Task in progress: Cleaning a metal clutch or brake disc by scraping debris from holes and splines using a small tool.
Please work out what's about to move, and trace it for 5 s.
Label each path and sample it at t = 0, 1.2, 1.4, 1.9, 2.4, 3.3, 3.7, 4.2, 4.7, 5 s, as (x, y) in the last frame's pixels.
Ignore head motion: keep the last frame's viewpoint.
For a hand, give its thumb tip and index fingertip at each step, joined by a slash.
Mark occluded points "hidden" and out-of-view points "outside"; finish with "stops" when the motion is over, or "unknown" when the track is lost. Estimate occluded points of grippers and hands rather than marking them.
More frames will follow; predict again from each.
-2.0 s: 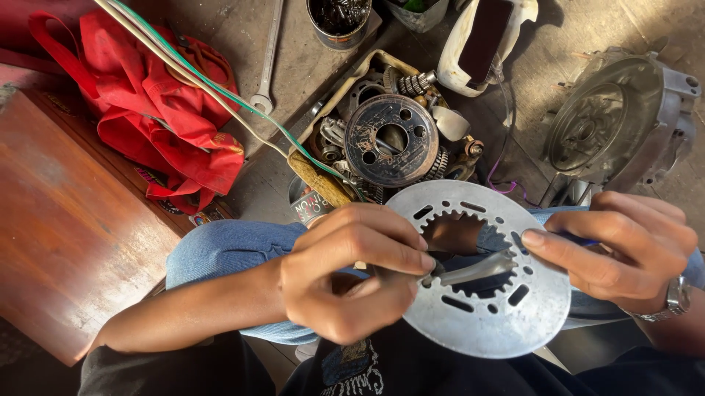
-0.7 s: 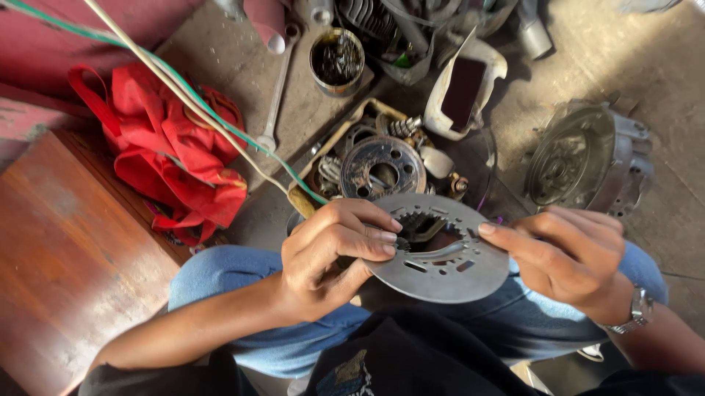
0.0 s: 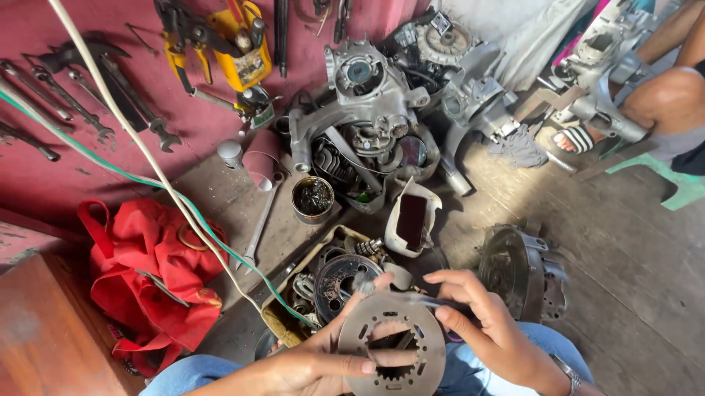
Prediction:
slotted metal clutch disc: (392, 344) (372, 302) (377, 309) (378, 309) (372, 305) stops
worn toothbrush: (424, 300) (396, 311) (409, 297) (397, 321) (397, 329) (420, 284) (414, 291) (395, 335) (410, 296) (408, 297)
left hand: (372, 366)/(388, 278) (308, 284)/(375, 251) (306, 256)/(382, 256) (309, 262)/(378, 269) (303, 254)/(379, 253) (303, 252)/(379, 250) (301, 252)/(376, 249) (307, 255)/(379, 252) (302, 254)/(380, 252) (299, 253)/(380, 251)
right hand: (440, 306)/(425, 277) (416, 326)/(400, 316) (434, 313)/(412, 292) (431, 335)/(406, 312) (436, 337)/(407, 322) (456, 298)/(431, 281) (448, 306)/(427, 290) (429, 327)/(398, 328) (443, 303)/(424, 294) (445, 297)/(416, 288)

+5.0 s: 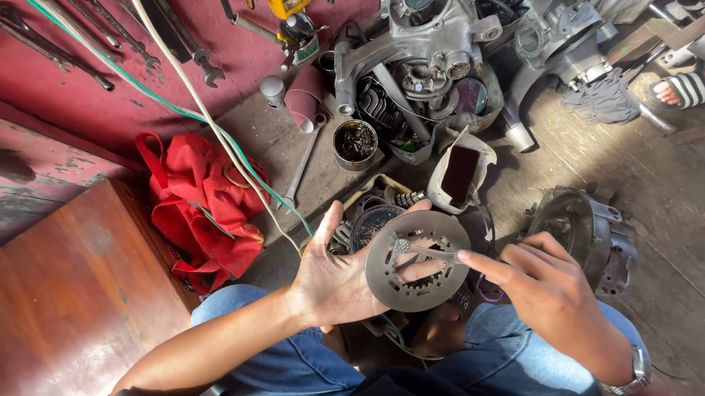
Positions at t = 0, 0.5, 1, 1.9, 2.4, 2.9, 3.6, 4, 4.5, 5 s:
slotted metal clutch disc: (418, 261) (417, 257) (416, 256) (419, 242) (415, 230) (419, 250) stops
worn toothbrush: (454, 257) (425, 297) (452, 250) (444, 241) (425, 269) (446, 255) (426, 286) (445, 257) (428, 274) (463, 239)
left hand: (341, 199)/(429, 206) (344, 200)/(426, 205) (343, 202)/(423, 201) (338, 191)/(416, 184) (345, 191)/(410, 179) (343, 202)/(417, 192) (345, 202)/(418, 194) (345, 202)/(420, 195) (347, 201)/(418, 191) (350, 205)/(426, 195)
right hand: (496, 262)/(466, 250) (468, 294)/(434, 288) (485, 265)/(468, 249) (478, 255)/(455, 240) (481, 263)/(437, 261) (475, 268)/(456, 258) (456, 295)/(434, 269) (474, 272)/(460, 253) (459, 285)/(436, 261) (489, 260)/(475, 233)

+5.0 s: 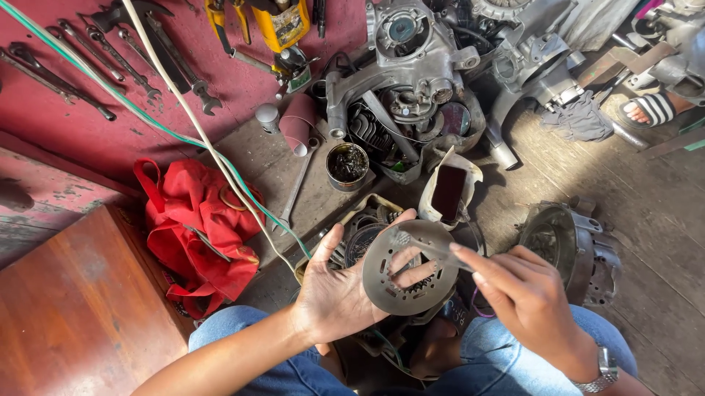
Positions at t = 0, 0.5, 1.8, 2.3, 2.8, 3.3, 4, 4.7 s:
worn toothbrush: (451, 254) (426, 284) (432, 270) (425, 284) (444, 262) (426, 280) (449, 258) (426, 281)
right hand: (475, 273)/(461, 248) (451, 293)/(434, 278) (455, 290)/(442, 269) (452, 297)/(435, 274) (472, 275)/(454, 250) (451, 295)/(436, 273) (474, 276)/(459, 248) (453, 290)/(435, 278)

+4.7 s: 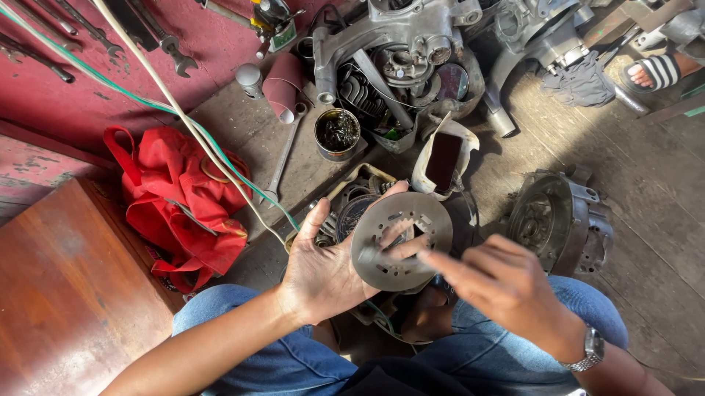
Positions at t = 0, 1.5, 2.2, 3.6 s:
worn toothbrush: (421, 259) (436, 243) (427, 263) (454, 241)
left hand: (328, 198)/(400, 187) (325, 202)/(400, 189) (324, 200)/(404, 192) (330, 199)/(416, 187)
right hand: (449, 267)/(431, 256) (462, 258)/(446, 241) (454, 275)/(434, 253) (482, 258)/(468, 234)

